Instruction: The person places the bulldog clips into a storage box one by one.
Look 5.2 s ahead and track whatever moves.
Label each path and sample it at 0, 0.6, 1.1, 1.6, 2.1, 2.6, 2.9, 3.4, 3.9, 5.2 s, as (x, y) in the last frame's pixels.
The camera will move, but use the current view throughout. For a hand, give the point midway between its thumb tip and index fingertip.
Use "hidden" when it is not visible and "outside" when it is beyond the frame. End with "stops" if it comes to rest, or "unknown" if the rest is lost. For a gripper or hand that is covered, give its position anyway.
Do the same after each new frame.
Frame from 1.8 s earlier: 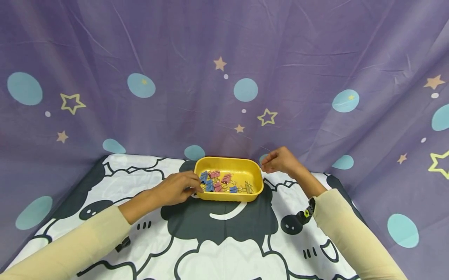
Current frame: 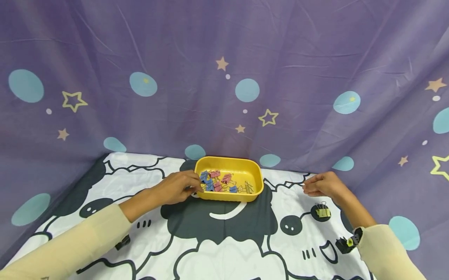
yellow bulldog clip: (323, 212) (323, 212) (322, 211) (312, 206) (303, 200) (285, 184) (277, 176) (265, 168) (256, 167) (244, 176)
right hand: (299, 187) (316, 196) (317, 201) (311, 200) (302, 194) (285, 179) (277, 170) (266, 163) (256, 161) (278, 173)

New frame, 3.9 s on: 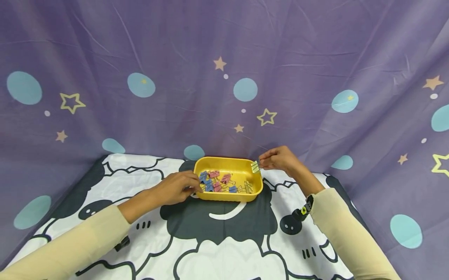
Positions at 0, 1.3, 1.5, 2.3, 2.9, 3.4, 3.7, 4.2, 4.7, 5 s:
yellow bulldog clip: (255, 166) (243, 176) stops
yellow bulldog clip: (311, 188) (311, 188) (311, 188) (311, 188) (311, 188) (308, 188) (305, 185) (304, 185) (303, 184) (298, 180)
right hand: (255, 161) (277, 173) (282, 174) (303, 182) (308, 187) (307, 187) (305, 187) (305, 187) (304, 184) (299, 179)

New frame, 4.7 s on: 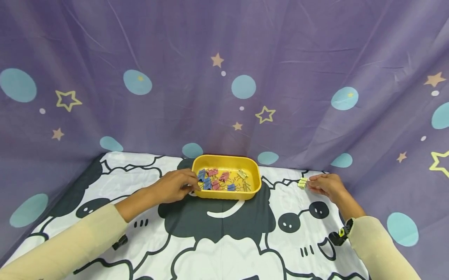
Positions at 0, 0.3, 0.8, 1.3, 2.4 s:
yellow bulldog clip: (302, 183) (297, 178) (280, 167) (257, 160) (239, 182)
right hand: (303, 182) (297, 177) (281, 164) (259, 155) (245, 162)

